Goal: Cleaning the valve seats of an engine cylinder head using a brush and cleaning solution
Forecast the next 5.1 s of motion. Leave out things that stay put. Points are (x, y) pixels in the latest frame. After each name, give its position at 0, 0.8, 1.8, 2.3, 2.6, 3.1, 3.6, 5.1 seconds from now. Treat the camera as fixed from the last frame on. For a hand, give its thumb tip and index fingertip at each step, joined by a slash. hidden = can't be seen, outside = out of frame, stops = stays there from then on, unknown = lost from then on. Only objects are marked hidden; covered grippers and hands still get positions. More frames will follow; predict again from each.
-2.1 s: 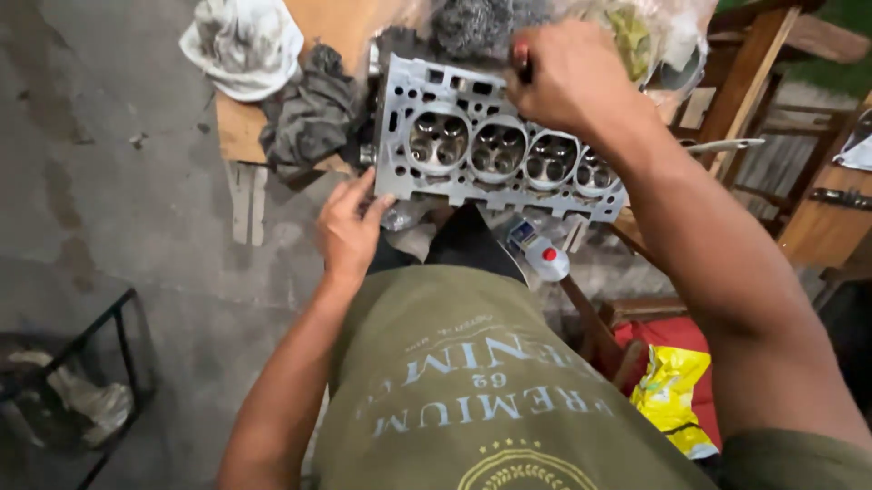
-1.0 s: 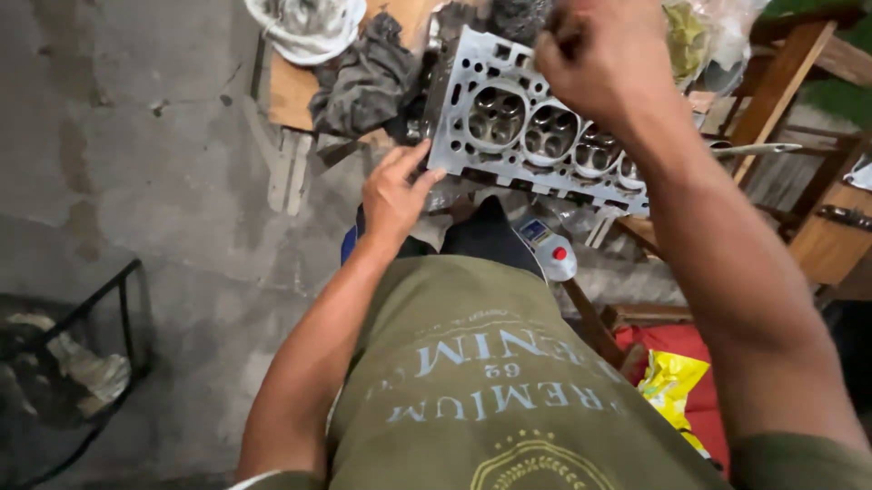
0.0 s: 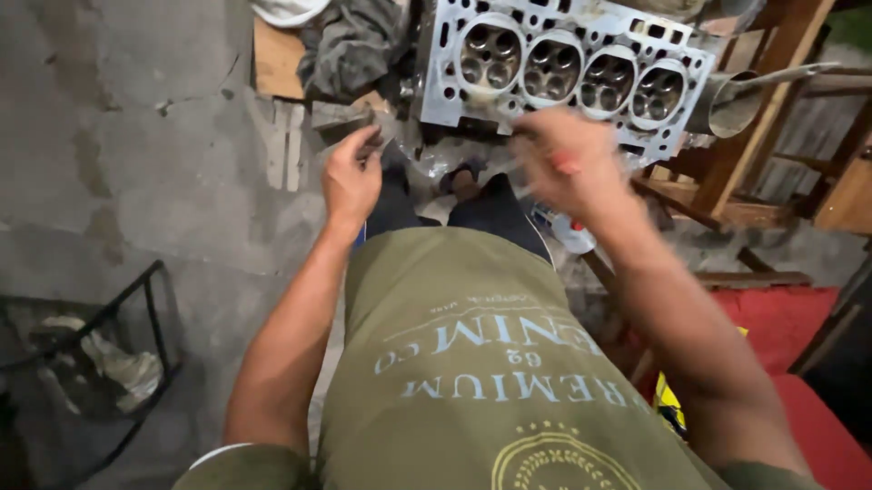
red-handled paintbrush: (529, 136) (821, 1) outside outside (804, 134) (862, 173) (738, 120) (728, 86)
open metal can of cleaning solution: (733, 14) (733, 14) outside (824, 22) (696, 95) (683, 82) (612, 137) (589, 136)
left hand: (376, 152)/(379, 125) (597, 63)/(604, 39) (748, 19)/outside (759, 102)/outside (658, 125)/(711, 52) (685, 116)/(679, 48) (627, 159)/(612, 108) (601, 164)/(592, 100)
right hand: (492, 154)/(492, 142) (830, 15)/(827, 4) outside outside (787, 128)/(803, 129) (860, 168)/(861, 162) (724, 124)/(722, 121) (733, 86)/(729, 80)

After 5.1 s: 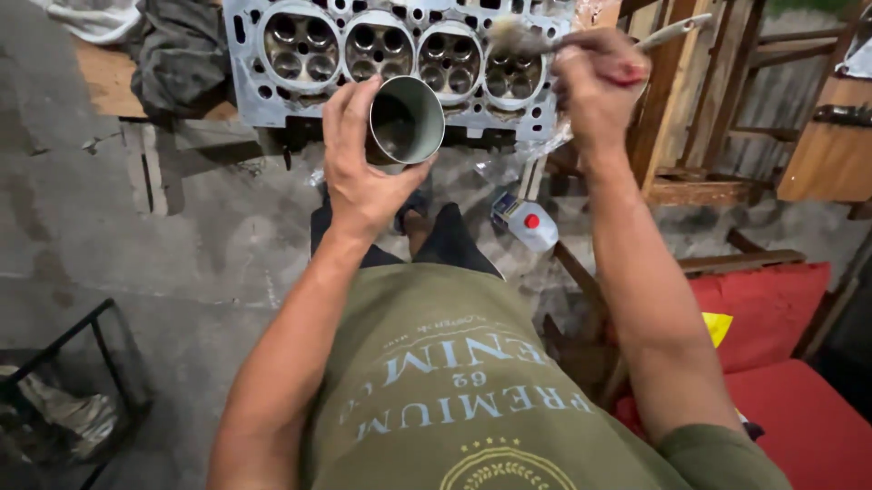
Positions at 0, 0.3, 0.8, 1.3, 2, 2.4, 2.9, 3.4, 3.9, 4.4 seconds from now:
red-handled paintbrush: (564, 52) (558, 48) (597, 45) (605, 48) (602, 34) (600, 83) (572, 147) (528, 183) (598, 167) (522, 159)
open metal can of cleaning solution: (402, 121) (395, 113) (397, 114) (421, 131) (431, 143) (430, 153) (429, 159) (451, 142) (452, 115) (394, 115)
left hand: (431, 152)/(377, 81) (427, 145)/(372, 74) (431, 142)/(373, 73) (448, 156)/(396, 87) (458, 173)/(408, 110) (456, 177)/(404, 116) (461, 183)/(406, 118) (462, 177)/(445, 104) (464, 138)/(437, 75) (418, 140)/(376, 73)
right hand: (568, 51)/(563, 44) (546, 57)/(544, 56) (600, 48)/(596, 45) (602, 43)/(595, 35) (604, 38)/(602, 34) (602, 89)/(600, 84) (565, 153)/(559, 146) (529, 183)/(521, 174) (595, 168)/(594, 160) (527, 163)/(523, 156)

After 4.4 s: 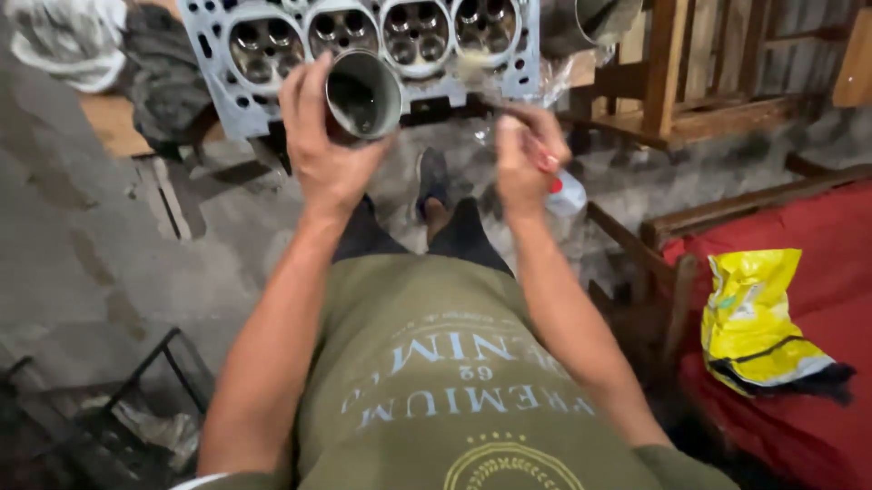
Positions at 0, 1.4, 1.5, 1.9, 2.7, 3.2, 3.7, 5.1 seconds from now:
red-handled paintbrush: (507, 116) (459, 22) outside outside (338, 47) (404, 24) (463, 36) (394, 60)
open metal can of cleaning solution: (360, 95) (313, 71) (318, 74) (304, 98) (320, 48) (357, 41) (294, 37) (215, 52)
left hand: (392, 117)/(329, 55) (348, 93)/(268, 32) (355, 96)/(271, 38) (348, 114)/(254, 70) (344, 88)/outside (363, 79)/outside (321, 62)/outside (255, 67)/outside
right hand: (512, 119)/(508, 112) (460, 22)/(452, 26) (442, 6)/(433, 16) (417, 10)/(415, 21) (320, 55)/(309, 42) (391, 43)/(379, 23) (452, 34)/(446, 33) (382, 47)/(382, 50)

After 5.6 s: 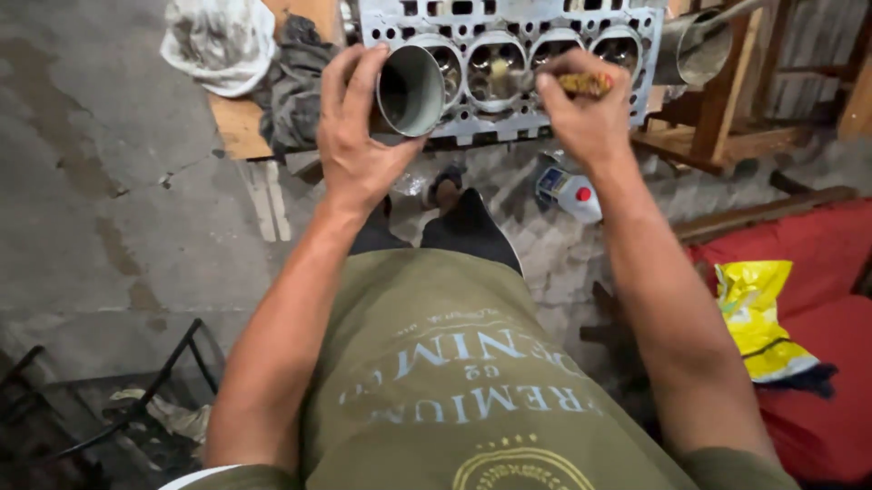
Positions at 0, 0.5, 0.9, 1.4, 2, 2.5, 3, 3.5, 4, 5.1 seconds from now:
red-handled paintbrush: (548, 82) (523, 47) (601, 37) (582, 86) (568, 70) (528, 46) (536, 50) (522, 48) (571, 51) (540, 81)
open metal can of cleaning solution: (406, 93) (419, 90) (446, 79) (497, 84) (441, 60) (422, 80) (415, 79) (394, 91) (385, 89) (404, 93)
left hand: (428, 115)/(381, 47) (432, 113)/(392, 49) (458, 98)/(421, 30) (503, 106)/(479, 39) (458, 85)/(417, 20) (444, 100)/(392, 44) (429, 108)/(381, 42) (412, 110)/(354, 48) (403, 111)/(346, 44) (429, 118)/(377, 57)
right hand: (541, 69)/(536, 70) (516, 37)/(530, 31) (574, 26)/(569, 36) (561, 100)/(546, 88) (571, 73)/(563, 75) (518, 70)/(523, 59) (533, 71)/(531, 63) (504, 74)/(504, 62) (555, 54)/(552, 55) (536, 87)/(531, 79)

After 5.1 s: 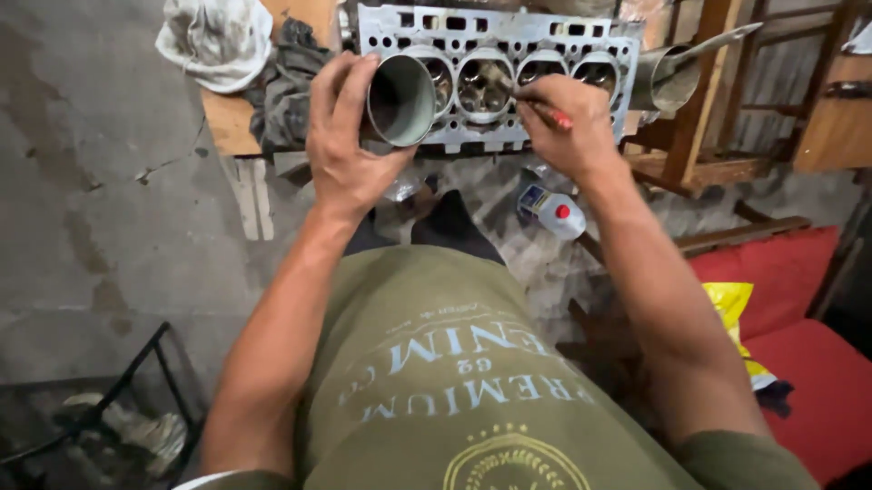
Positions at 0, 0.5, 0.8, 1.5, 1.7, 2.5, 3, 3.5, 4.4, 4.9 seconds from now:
red-handled paintbrush: (526, 99) (522, 102) (516, 105) (465, 104) (468, 114) (444, 98) (466, 100) (452, 121) (498, 139) (470, 93)
open metal can of cleaning solution: (398, 101) (404, 109) (407, 115) (354, 99) (355, 120) (341, 113) (357, 124) (351, 122) (375, 115) (339, 123)
left hand: (421, 126)/(374, 64) (423, 133)/(376, 69) (418, 129)/(374, 65) (384, 128)/(323, 69) (376, 139)/(316, 78) (369, 141)/(308, 78) (375, 145)/(315, 80) (376, 143)/(312, 83) (399, 129)/(348, 75) (356, 139)/(306, 86)
right hand: (522, 104)/(518, 96) (518, 95)/(515, 97) (500, 94)/(497, 88) (458, 99)/(455, 95) (459, 99)/(456, 102) (444, 93)/(439, 93) (449, 101)/(444, 99) (456, 117)/(450, 110) (481, 143)/(480, 140) (452, 98)/(439, 90)

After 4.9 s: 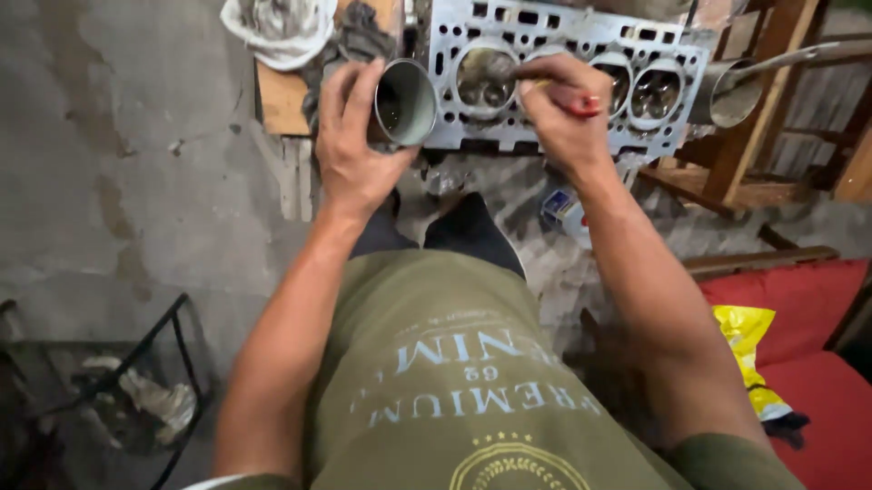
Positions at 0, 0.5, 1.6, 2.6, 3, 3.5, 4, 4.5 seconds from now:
red-handled paintbrush: (538, 84) (542, 67) (538, 89) (523, 94) (535, 99) (526, 75) (524, 69) (531, 84)
open metal can of cleaning solution: (402, 103) (402, 97) (400, 90) (408, 79) (404, 100) (403, 98) (403, 102) (401, 93)
left hand: (414, 122)/(377, 62) (417, 122)/(379, 60) (417, 115)/(377, 49) (425, 114)/(389, 38) (418, 117)/(378, 49) (422, 122)/(375, 56) (422, 125)/(371, 58) (414, 115)/(374, 42)
right hand: (518, 88)/(505, 78) (520, 87)/(507, 79) (523, 103)/(517, 86) (518, 108)/(512, 98) (538, 97)/(531, 83) (540, 68)/(518, 69) (511, 83)/(500, 80) (528, 89)/(510, 84)

